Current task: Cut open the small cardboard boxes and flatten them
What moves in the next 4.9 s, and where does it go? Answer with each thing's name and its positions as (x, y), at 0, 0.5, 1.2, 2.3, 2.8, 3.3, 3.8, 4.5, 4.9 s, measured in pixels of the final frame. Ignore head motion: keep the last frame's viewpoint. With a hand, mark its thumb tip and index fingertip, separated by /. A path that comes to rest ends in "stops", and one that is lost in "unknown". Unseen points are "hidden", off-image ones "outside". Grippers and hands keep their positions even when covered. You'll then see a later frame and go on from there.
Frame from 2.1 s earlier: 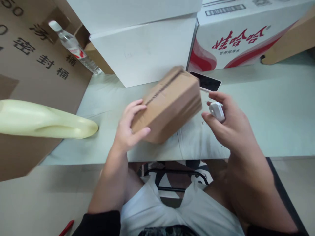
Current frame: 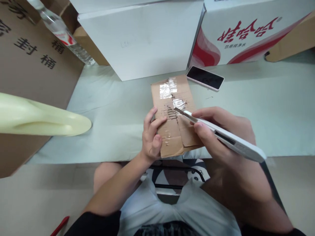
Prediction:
small brown cardboard box: (176, 116) (175, 116) (175, 114) (161, 100) (166, 99) (164, 100) (166, 99) (165, 99) (163, 99)
white utility knife: (221, 134) (229, 141) (263, 124) (201, 114) (204, 113) (199, 116) (202, 115) (199, 116) (197, 119)
left hand: (158, 137)/(166, 120) (158, 137)/(165, 119) (155, 133)/(163, 116) (141, 107)/(142, 108) (143, 120)/(143, 109) (141, 111)/(140, 105) (142, 111)/(142, 105) (147, 110)/(140, 110) (147, 111)/(138, 110)
right hand: (194, 124)/(192, 122) (200, 127)/(198, 129) (232, 114)/(236, 102) (181, 120)/(195, 109) (184, 118)/(198, 109) (181, 122)/(192, 110) (185, 121)/(195, 110) (183, 122)/(192, 112) (181, 124)/(189, 114)

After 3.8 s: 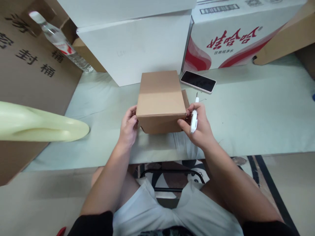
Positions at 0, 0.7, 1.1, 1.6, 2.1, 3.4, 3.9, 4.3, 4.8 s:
white utility knife: (195, 117) (192, 118) (190, 121) (185, 125) (186, 123) (191, 117) (197, 113) stops
left hand: (138, 114)/(138, 109) (143, 114)/(136, 114) (143, 114)/(135, 114) (139, 111)/(135, 116) (138, 111)/(129, 113) (131, 111)/(129, 110) (150, 127)/(148, 110) (152, 125)/(150, 113) (147, 118)/(151, 113)
right hand: (179, 123)/(189, 112) (177, 125)/(186, 114) (175, 126)/(183, 117) (172, 135)/(180, 122) (173, 132)/(179, 121) (178, 127)/(185, 115) (185, 122)/(192, 109) stops

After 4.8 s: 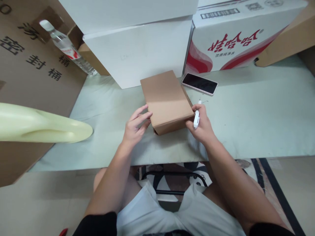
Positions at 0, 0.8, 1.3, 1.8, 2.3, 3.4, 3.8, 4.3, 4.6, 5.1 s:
small brown cardboard box: (166, 102) (166, 102) (166, 102) (162, 102) (163, 105) (161, 108) (157, 100) (166, 102) (168, 103) (165, 102)
white utility knife: (197, 115) (196, 116) (195, 114) (188, 120) (193, 120) (196, 120) (193, 124) (203, 119) stops
left hand: (149, 120)/(153, 115) (149, 120)/(151, 114) (150, 119)/(150, 114) (141, 115)/(141, 107) (144, 117)/(149, 115) (139, 118)/(137, 115) (131, 115)/(127, 111) (136, 121)/(125, 105) (140, 123)/(126, 103) (143, 132)/(133, 110)
right hand: (187, 124)/(192, 112) (187, 124)/(192, 112) (185, 123)/(190, 112) (176, 128)/(184, 116) (178, 122)/(188, 115) (180, 120)/(190, 116) (175, 128)/(188, 120) (189, 115)/(199, 114) (189, 115)/(197, 114) (188, 115)/(198, 112)

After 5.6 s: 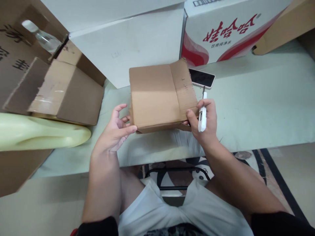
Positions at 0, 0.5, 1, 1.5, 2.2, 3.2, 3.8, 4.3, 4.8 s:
white utility knife: (203, 113) (239, 110) (204, 139) (194, 150) (190, 145) (185, 142) (182, 143) (184, 147) (183, 147)
left hand: (139, 128)/(127, 107) (135, 114)/(133, 114) (143, 118)/(139, 113) (150, 122)/(144, 114) (153, 124)/(146, 115) (152, 123)/(146, 117) (153, 125)/(147, 117) (140, 114)/(140, 116) (141, 116)/(140, 115)
right hand: (186, 111)/(196, 109) (221, 100)/(232, 105) (195, 148)/(186, 134) (176, 143)/(179, 145) (174, 138)/(174, 143) (172, 135)/(171, 142) (172, 135)/(170, 142) (173, 140)/(170, 146) (172, 141)/(170, 146)

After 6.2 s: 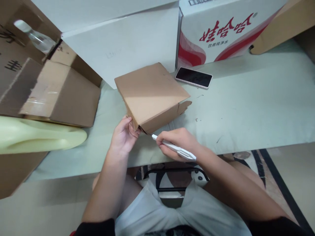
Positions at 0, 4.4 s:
small brown cardboard box: (152, 98) (159, 105)
white utility knife: (172, 147) (197, 115)
right hand: (162, 145)/(159, 147) (184, 116)/(190, 111)

